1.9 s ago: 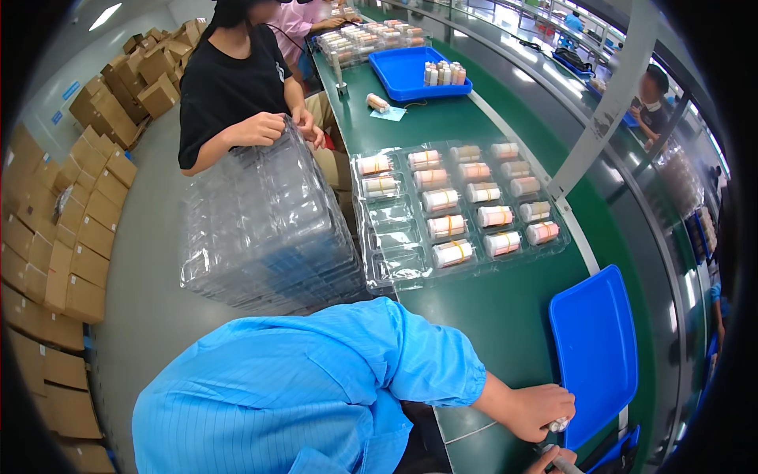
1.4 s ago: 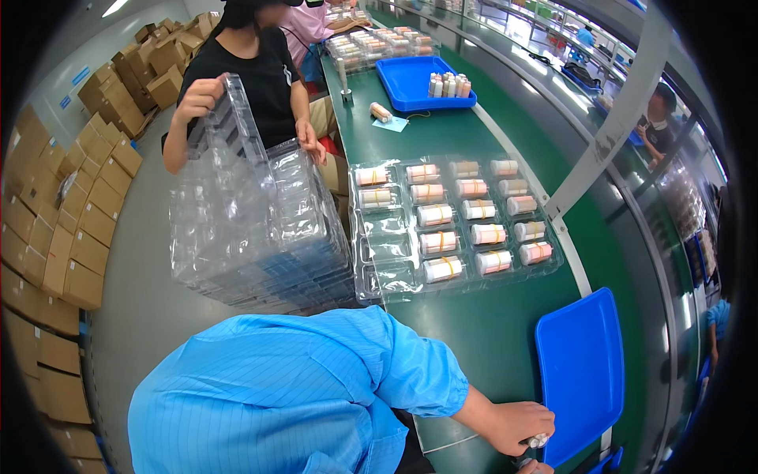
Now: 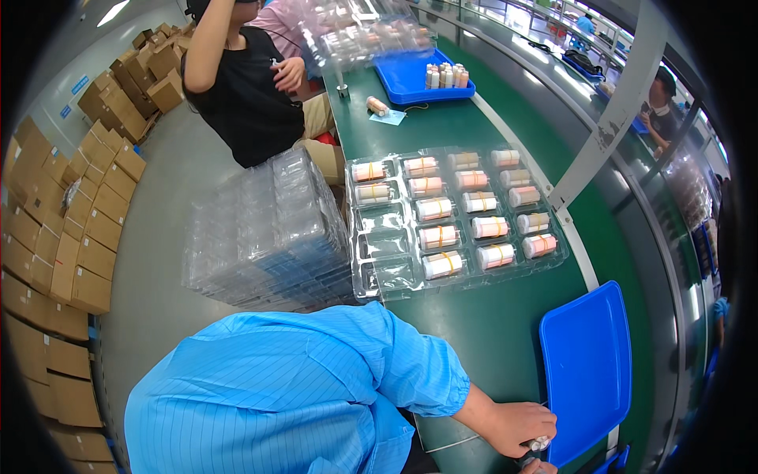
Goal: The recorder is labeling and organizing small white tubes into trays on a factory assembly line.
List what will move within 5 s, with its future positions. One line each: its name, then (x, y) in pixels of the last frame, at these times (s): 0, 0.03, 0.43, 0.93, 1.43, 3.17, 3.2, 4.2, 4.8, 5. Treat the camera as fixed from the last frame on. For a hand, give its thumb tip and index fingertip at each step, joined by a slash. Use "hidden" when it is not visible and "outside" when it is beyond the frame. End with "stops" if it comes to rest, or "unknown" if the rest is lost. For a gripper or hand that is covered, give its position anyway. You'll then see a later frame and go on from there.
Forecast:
left hand: (525, 446)/(542, 439) (525, 446)/(542, 439) (526, 445)/(541, 439) (526, 445)/(541, 439) (525, 445)/(542, 438) (536, 464)/(539, 450) stops
right hand: (545, 458)/(535, 466) (545, 458)/(535, 465) (544, 458)/(534, 465) (541, 457)/(534, 463) (540, 457)/(533, 462) outside outside (549, 455)/(537, 470) stops

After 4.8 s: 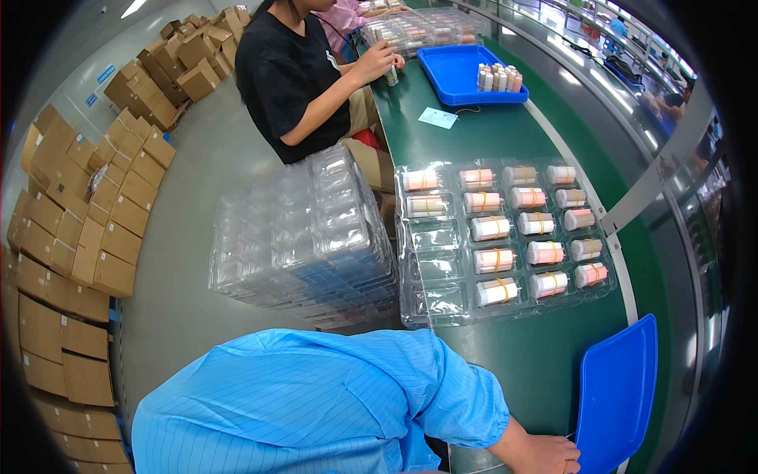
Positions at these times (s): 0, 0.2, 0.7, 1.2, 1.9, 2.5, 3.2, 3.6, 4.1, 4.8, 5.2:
empty blue tray: (617, 395) (617, 395) (617, 395) (617, 395) (617, 395) (617, 395) (617, 395) (619, 400) (616, 401) (606, 407) (606, 407)
left hand: outside outside/(565, 473) outside outside (288, 121)/(296, 106) (427, 473)/(443, 465) (582, 448)/(597, 439) (573, 450)/(582, 439) (575, 455)/(584, 444) (567, 461)/(577, 450) (565, 463)/(579, 452)

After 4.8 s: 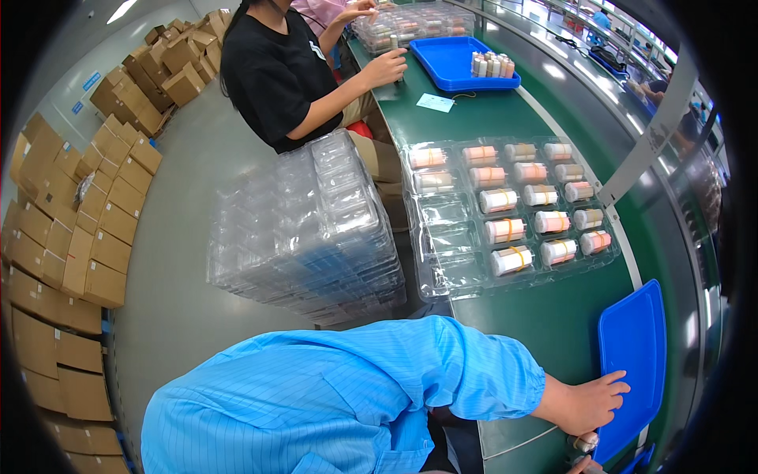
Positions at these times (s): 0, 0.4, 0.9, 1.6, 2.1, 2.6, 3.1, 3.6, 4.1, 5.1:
rubber-banded bundle of white tubes: (584, 442) (584, 442) (584, 442) (573, 450) (586, 446) (587, 443) (575, 453) (573, 454) (576, 450) (580, 447)
white-handled stamping tool: (593, 468) outside (594, 463) outside outside outside outside outside outside outside
left hand: (591, 431)/(599, 420) (592, 432)/(603, 420) (606, 415)/(617, 405) (555, 456)/(582, 450) (587, 444)/(603, 431) (591, 442)/(605, 428) (559, 457)/(584, 451) (556, 457)/(585, 452) (558, 454)/(587, 449) (567, 450)/(592, 443)
right hand: (592, 455)/(583, 461) (586, 460)/(585, 462) (584, 451)/(583, 458) (598, 472)/outside (601, 467)/(597, 471) (597, 461)/(593, 465) outside (590, 470)/outside (593, 464)/(595, 467) (602, 471)/(600, 472)

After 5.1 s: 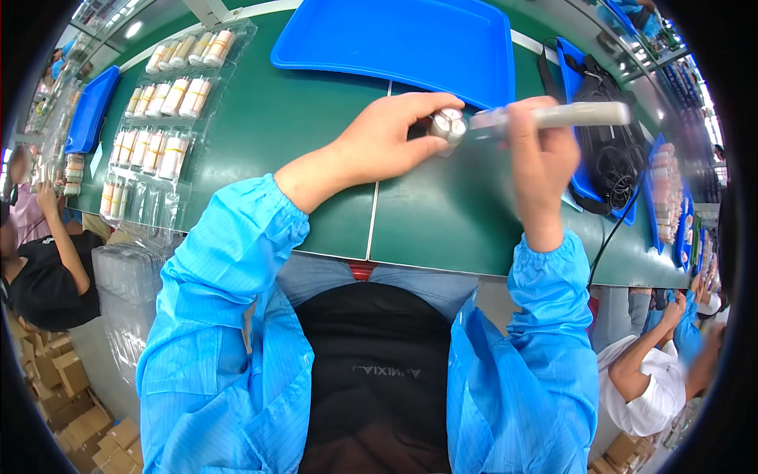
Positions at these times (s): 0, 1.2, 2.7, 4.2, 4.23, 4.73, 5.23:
rubber-banded bundle of white tubes: (445, 126) (442, 136) (431, 121) (141, 119) (129, 139) (136, 196) (130, 191)
white-handled stamping tool: (551, 117) (540, 121) (560, 106) (480, 79) (475, 78) (473, 76) (445, 88)
left hand: (445, 145)/(460, 106) (442, 162)/(454, 119) (428, 99)/(449, 86) (151, 127)/(128, 121) (139, 141)/(118, 137) (136, 187)/(128, 183) (172, 190)/(150, 173)
right hand: (513, 105)/(517, 108) (497, 116)/(505, 118) (536, 94)/(530, 96) (431, 81)/(443, 85) (429, 80)/(441, 85) (432, 79)/(444, 83) (398, 93)/(420, 93)

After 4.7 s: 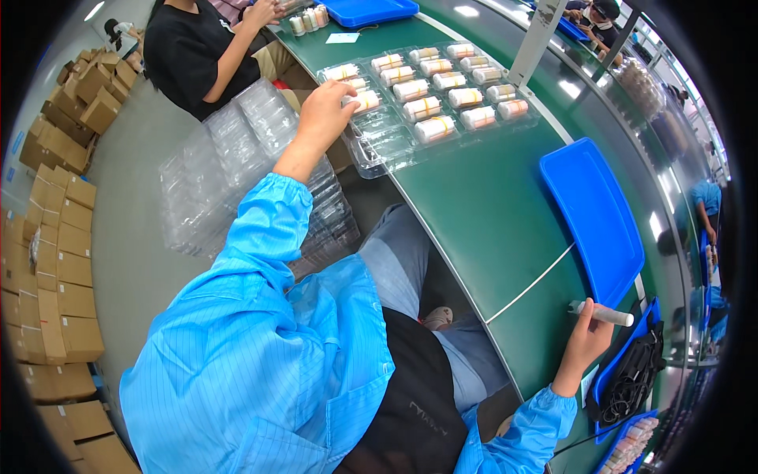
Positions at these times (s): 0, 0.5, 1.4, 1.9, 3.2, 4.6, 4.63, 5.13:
white-handled stamping tool: (602, 313) (592, 301) (623, 292) (617, 291) (488, 185) stops
empty blue tray: (593, 220) (593, 220) (593, 220) (570, 195) (556, 174) (562, 178) (564, 180) (657, 170)
blue tray full of tube bundles: (629, 447) (629, 447) (629, 447) (629, 447) (629, 447) (580, 465) stops
left hand: (359, 104)/(356, 90) (407, 163)/(410, 130) (510, 149)/(499, 128) (523, 142)/(515, 127) (489, 129)/(488, 119) (494, 127)/(490, 128) (496, 129)/(493, 133) (579, 115)/(574, 116)
right hand: (591, 300)/(591, 307) (573, 290)/(580, 302) (605, 281)/(605, 281) (607, 280)/(603, 282) (499, 399)/(498, 406) outside outside outside

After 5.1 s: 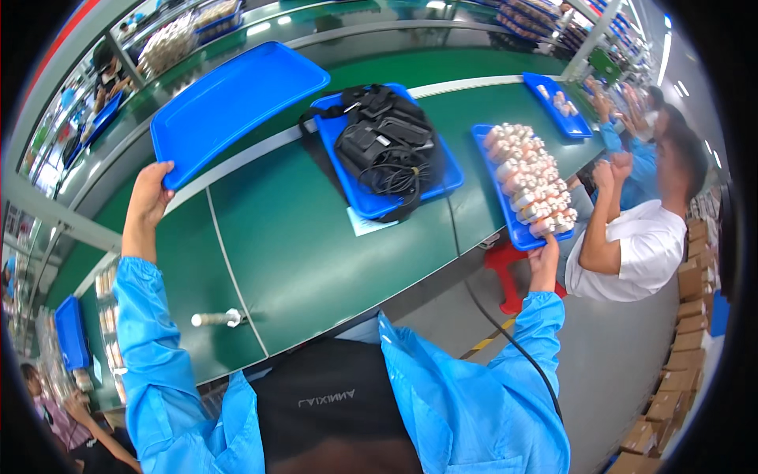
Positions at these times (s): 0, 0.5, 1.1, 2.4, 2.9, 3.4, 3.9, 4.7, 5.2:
empty blue tray: (235, 108) (418, 83) (542, 151) stops
blue tray full of tube bundles: (525, 184) (524, 197) (541, 203) (319, 176) (297, 191) stops
left hand: (171, 159)/(171, 166) (384, 81)/(381, 82) (436, 96)/(431, 94) (234, 237)/(236, 218) (221, 250)/(217, 242) (216, 247)/(203, 235) (247, 275)/(241, 257) (244, 263)/(248, 248) (242, 264)/(247, 254)
right hand: (546, 228)/(543, 220) (551, 236)/(547, 228) (566, 254)/(561, 244) (394, 134)/(378, 131) (370, 148)/(378, 154) (476, 143)/(468, 142) (476, 338)/(473, 331) (643, 201)/(634, 183) unknown

